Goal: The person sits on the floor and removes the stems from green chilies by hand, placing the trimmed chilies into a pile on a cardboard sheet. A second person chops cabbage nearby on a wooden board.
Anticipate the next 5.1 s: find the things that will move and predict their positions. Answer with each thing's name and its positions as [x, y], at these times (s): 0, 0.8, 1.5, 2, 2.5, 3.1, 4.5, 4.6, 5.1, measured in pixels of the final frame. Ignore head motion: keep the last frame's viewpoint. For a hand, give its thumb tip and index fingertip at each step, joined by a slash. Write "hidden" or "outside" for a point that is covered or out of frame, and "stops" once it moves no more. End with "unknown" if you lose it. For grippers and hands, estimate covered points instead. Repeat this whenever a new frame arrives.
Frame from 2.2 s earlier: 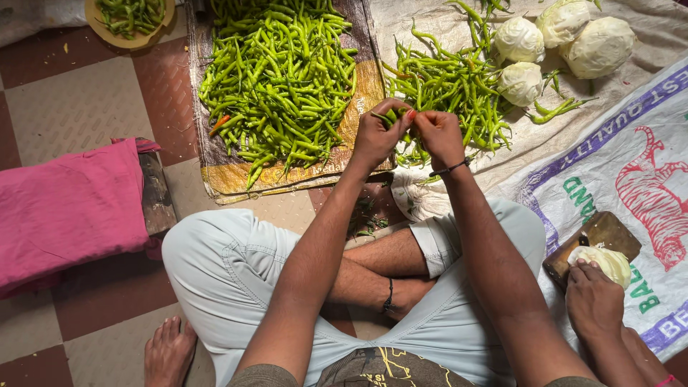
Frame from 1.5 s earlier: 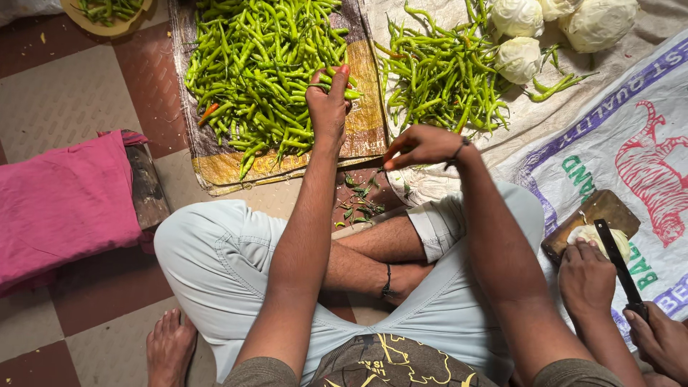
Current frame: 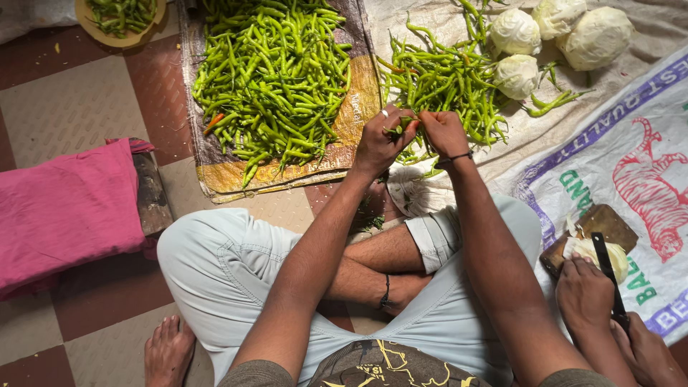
bunch of green chilies: [400, 127] [388, 125] [387, 126] [373, 121] [402, 135] [370, 118] [382, 111] [386, 109] [393, 110]
green chili: hidden [459, 132] [413, 155] hidden hidden hidden hidden hidden hidden
left hand: [417, 124]/[413, 117] [410, 132]/[406, 125] [396, 113]/[398, 111] [392, 117]/[385, 118] [417, 138]/[417, 130] [387, 116]/[382, 115] [401, 103]/[399, 107] [407, 107]/[407, 105] [418, 113]/[413, 105]
right hand: [421, 110]/[418, 128] [447, 112]/[448, 122] [412, 141]/[404, 146] [442, 114]/[433, 118] [428, 116]/[422, 121] [479, 104]/[485, 117] [474, 91]/[473, 102] [454, 97]/[450, 108] [431, 104]/[426, 121]

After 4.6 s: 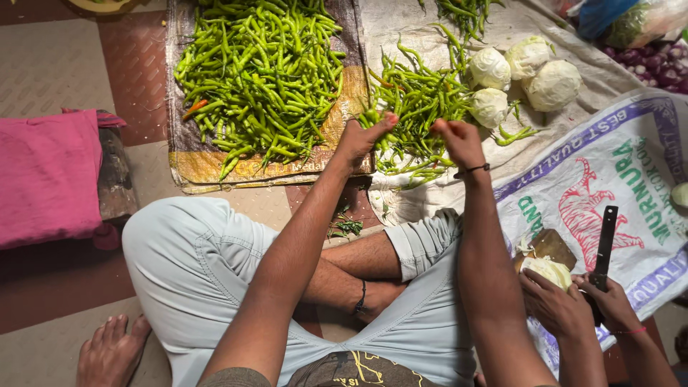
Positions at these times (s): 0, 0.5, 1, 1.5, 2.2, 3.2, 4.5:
bunch of green chilies: [373, 121] [379, 123] [364, 123] [370, 127] [386, 145] [367, 125] [359, 122]
left hand: [393, 121]/[393, 121] [402, 129]/[398, 121] [381, 122]/[381, 122] [391, 131]/[386, 129] [388, 119]/[396, 131] [384, 126]/[377, 128] [375, 122]/[375, 111]
right hand: [435, 119]/[429, 129] [413, 123]/[407, 138] [436, 98]/[444, 94] [412, 119]/[420, 114] [420, 129]/[419, 119] [416, 127]/[410, 135] [409, 122]/[400, 125]

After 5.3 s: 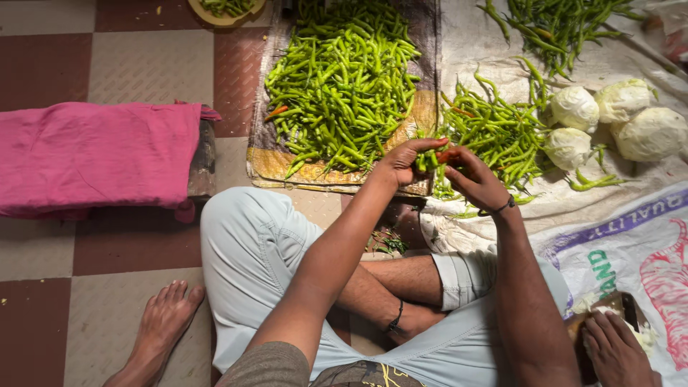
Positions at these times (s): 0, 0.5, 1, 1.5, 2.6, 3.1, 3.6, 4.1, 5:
bunch of green chilies: [428, 159] [426, 142] [418, 141] [425, 146] [424, 150] [416, 152] [426, 157] [445, 161] [430, 155]
left hand: [445, 138]/[451, 138] [441, 149]/[441, 141] [438, 140]/[434, 135] [443, 155]/[437, 145] [444, 155]/[442, 148] [436, 150]/[436, 144] [446, 158]/[435, 154] [457, 169]/[456, 157] [446, 161]/[438, 157]
right hand: [444, 170]/[440, 157] [449, 163]/[445, 169] [516, 139]/[511, 141] [506, 158]/[508, 154] [480, 167]/[469, 171] [490, 144]/[498, 145] [469, 161]/[465, 155] [481, 153]/[468, 157] [541, 121]/[528, 118]

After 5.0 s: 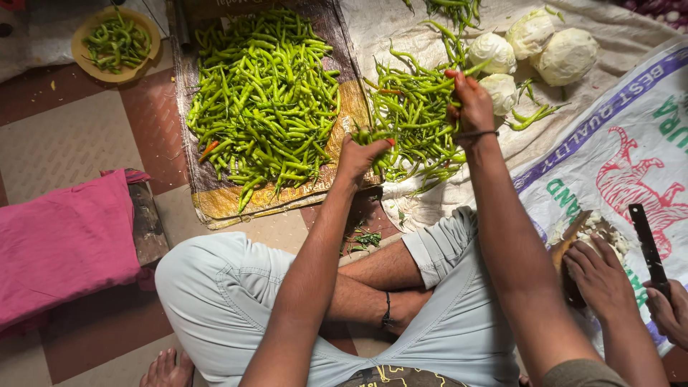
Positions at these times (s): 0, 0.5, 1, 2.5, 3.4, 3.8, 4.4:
bunch of green chilies: [371, 140] [364, 137] [367, 139] [368, 146] [355, 141] [374, 144] [382, 143]
green chili: [468, 73] [401, 148] hidden hidden hidden hidden hidden
left hand: [387, 141]/[379, 139] [376, 130]/[379, 127] [385, 134]/[382, 132] [374, 131]/[377, 134] [360, 124]/[360, 125] [385, 136]/[387, 138] [396, 148]/[397, 134]
right hand: [459, 75]/[447, 75] [400, 145]/[397, 143] [428, 119]/[423, 130] [397, 158]/[393, 154] [406, 144]/[401, 138] [398, 157]/[395, 156] [410, 131]/[407, 142]

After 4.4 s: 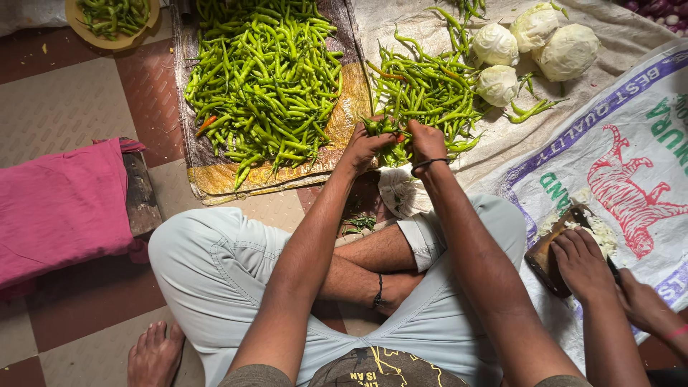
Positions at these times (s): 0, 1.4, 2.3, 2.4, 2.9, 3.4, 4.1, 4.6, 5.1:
bunch of green chilies: [381, 128] [315, 24] hidden hidden hidden hidden hidden hidden hidden
handful of green chilies: hidden hidden [377, 105] [369, 108] [398, 124] [373, 118] [373, 116] [397, 115] hidden
few green chilies: hidden [456, 121] [398, 126] [395, 132] [419, 136] hidden hidden hidden hidden
left hand: [395, 134]/[396, 120] [336, 24]/[306, 7] [386, 108]/[381, 103] [376, 107]/[374, 106] [401, 125]/[400, 118] [394, 124]/[385, 126] [395, 109]/[390, 113] [411, 113]/[409, 113] [378, 106]/[377, 99]
right hand: [409, 118]/[405, 129] [455, 92]/[451, 92] [385, 125]/[386, 117] [381, 129]/[375, 127] [413, 113]/[411, 119] [394, 109]/[395, 98] [408, 102]/[413, 101] [417, 117]/[412, 125] [465, 87]/[449, 105]

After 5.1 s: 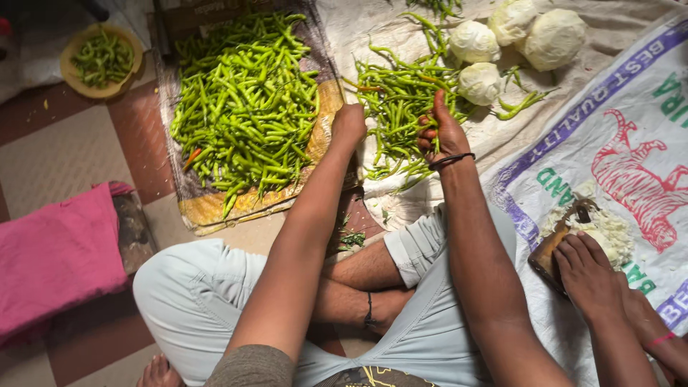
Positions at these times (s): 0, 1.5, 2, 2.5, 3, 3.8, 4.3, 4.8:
handful of green chilies: hidden hidden [353, 96] [356, 114] [352, 127] [418, 155] [363, 152] [359, 140]
few green chilies: [433, 131] [435, 125] [390, 119] [405, 118] [382, 127] hidden hidden hidden
left hand: [362, 117]/[361, 110] [368, 82]/[370, 71] [370, 105]/[355, 96] [371, 111]/[368, 118] [366, 127]/[366, 126] [422, 160]/[413, 150] [381, 151]/[375, 152] [374, 140]/[374, 131]
right hand: [442, 89]/[429, 109] [448, 85]/[436, 99] [385, 118]/[387, 112] [398, 122]/[396, 115] [376, 124]/[379, 125] [455, 103]/[459, 116] [391, 130]/[387, 132] [395, 127]/[391, 137]

